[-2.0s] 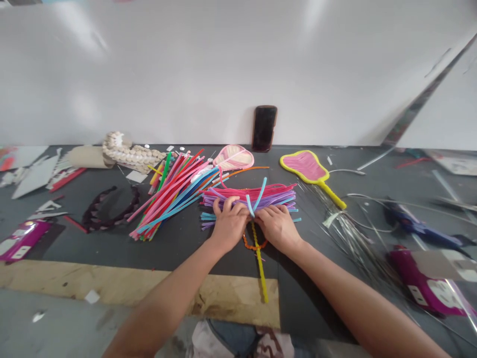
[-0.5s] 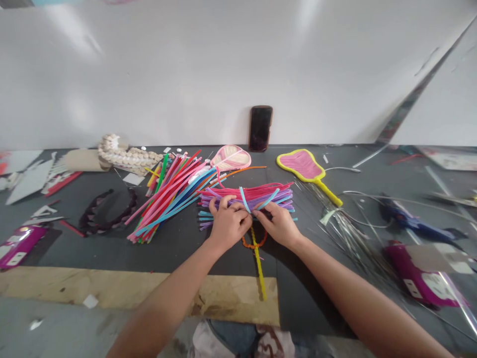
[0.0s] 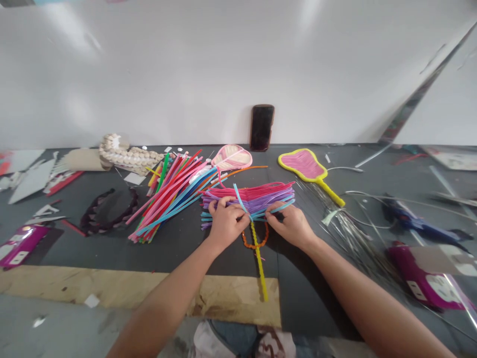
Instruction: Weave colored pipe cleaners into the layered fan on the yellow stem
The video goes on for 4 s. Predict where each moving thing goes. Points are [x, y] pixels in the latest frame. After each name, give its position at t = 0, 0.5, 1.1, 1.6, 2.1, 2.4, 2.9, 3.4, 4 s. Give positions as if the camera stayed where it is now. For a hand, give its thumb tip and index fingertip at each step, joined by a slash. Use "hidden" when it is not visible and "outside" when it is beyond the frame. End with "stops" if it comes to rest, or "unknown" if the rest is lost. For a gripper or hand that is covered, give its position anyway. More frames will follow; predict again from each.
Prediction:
left hand: [246, 213]/[246, 223] [246, 214]/[246, 223] [245, 213]/[245, 221] [252, 230]/[247, 232] [255, 231]/[253, 236] [254, 226]/[257, 219] [250, 212]/[252, 212] [246, 212]/[248, 215] [246, 219]/[250, 218]
right hand: [268, 213]/[265, 214] [261, 220]/[245, 208] [255, 219]/[255, 223] [255, 219]/[255, 222] [255, 216]/[255, 218] [256, 215]/[257, 218] [256, 215]/[255, 218] [263, 214]/[259, 216] [265, 213]/[256, 212]

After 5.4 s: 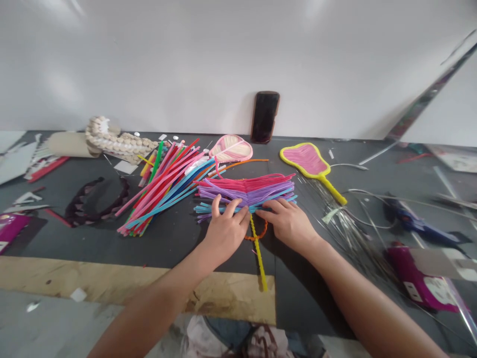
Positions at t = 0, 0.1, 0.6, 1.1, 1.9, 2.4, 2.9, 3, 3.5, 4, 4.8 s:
left hand: [245, 219]/[251, 217] [245, 220]/[250, 217] [245, 220]/[251, 216] [245, 220]/[250, 217] [243, 222]/[250, 217] [236, 217]/[251, 216] [242, 220]/[248, 217] [243, 220]/[248, 217] [242, 219]/[247, 217] [229, 210]/[237, 214] [237, 208]/[240, 200]
right hand: [270, 216]/[256, 213] [268, 215]/[256, 214] [266, 216]/[260, 215] [269, 210]/[257, 203] [264, 211]/[255, 205] [257, 210]/[253, 208] [258, 217]/[253, 216] [258, 218]/[253, 216] [256, 218]/[251, 210] [267, 207]/[259, 200] [265, 211]/[256, 206]

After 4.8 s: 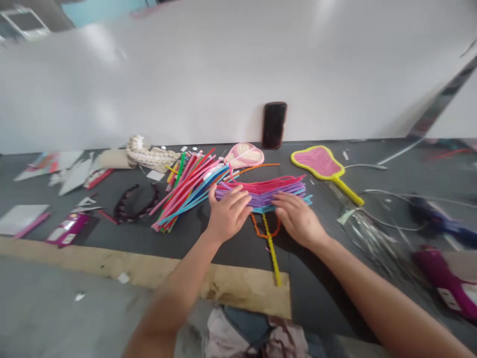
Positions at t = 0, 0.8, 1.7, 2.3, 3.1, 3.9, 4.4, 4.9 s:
light blue pipe cleaner: hidden hidden hidden [120, 108] [284, 210] [322, 206] [298, 213] [284, 212]
left hand: [250, 207]/[252, 200] [193, 216]/[197, 202] [195, 210]/[197, 209] [154, 156]/[154, 156] [251, 214]/[256, 213] [256, 214]/[256, 218] [256, 213]/[254, 218] [249, 211]/[250, 216]
right hand: [275, 210]/[268, 206] [335, 184]/[312, 190] [345, 184]/[318, 193] [347, 189]/[325, 196] [292, 210]/[283, 209] [296, 207]/[292, 210] [285, 212]/[282, 215] [271, 223]/[269, 225]

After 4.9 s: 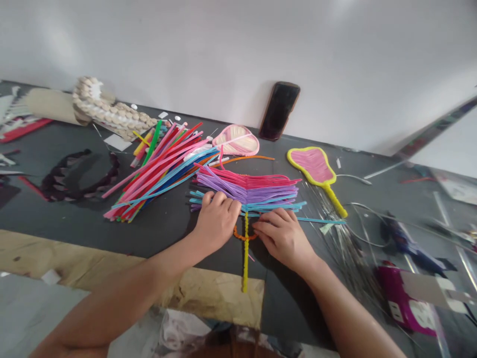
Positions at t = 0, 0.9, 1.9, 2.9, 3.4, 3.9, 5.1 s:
light blue pipe cleaner: [273, 216] [253, 212] [254, 212] [255, 210] [250, 210] [249, 209] [248, 215]
left hand: [234, 209]/[234, 215] [244, 222]/[246, 216] [214, 200]/[216, 204] [226, 210]/[232, 205] [238, 210]/[240, 209] [239, 207]/[242, 205] [241, 213]/[243, 216]
right hand: [257, 227]/[254, 227] [262, 213]/[261, 214] [309, 215]/[309, 216] [277, 212]/[275, 219] [270, 213]/[267, 216] [268, 212]/[264, 214] [263, 221]/[254, 222]

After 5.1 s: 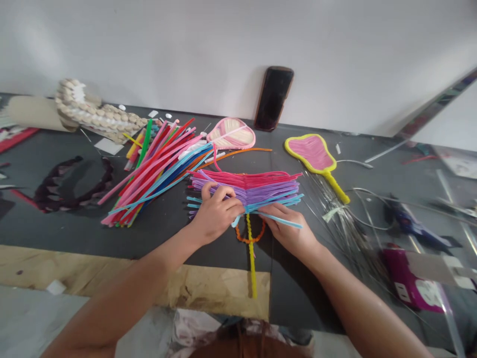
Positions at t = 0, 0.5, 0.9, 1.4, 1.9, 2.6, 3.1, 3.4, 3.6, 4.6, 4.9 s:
right hand: [264, 214]/[255, 216] [258, 213]/[253, 215] [258, 212]/[252, 213] [257, 213]/[251, 212] [255, 211]/[255, 212] [248, 208]/[249, 212] [248, 206]/[248, 204] [251, 207]/[246, 207] [252, 209]/[247, 211] [250, 211]/[249, 212] [255, 211]/[253, 215]

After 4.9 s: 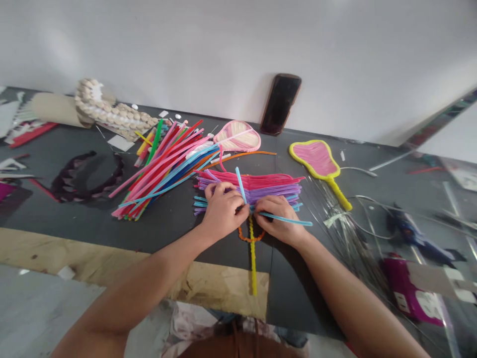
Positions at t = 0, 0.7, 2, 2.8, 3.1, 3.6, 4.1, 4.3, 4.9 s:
left hand: [246, 203]/[242, 211] [245, 203]/[241, 210] [247, 211]/[248, 214] [249, 211]/[249, 214] [247, 209]/[249, 211] [249, 207]/[247, 211] [249, 207]/[245, 213] [247, 206]/[247, 211] [246, 215]/[247, 216]
right hand: [258, 212]/[256, 216] [256, 213]/[254, 216] [263, 212]/[263, 216] [264, 222]/[253, 209] [259, 218]/[254, 213] [257, 212]/[256, 216] [257, 212]/[256, 216] [259, 216]/[256, 217] [261, 220]/[257, 218]

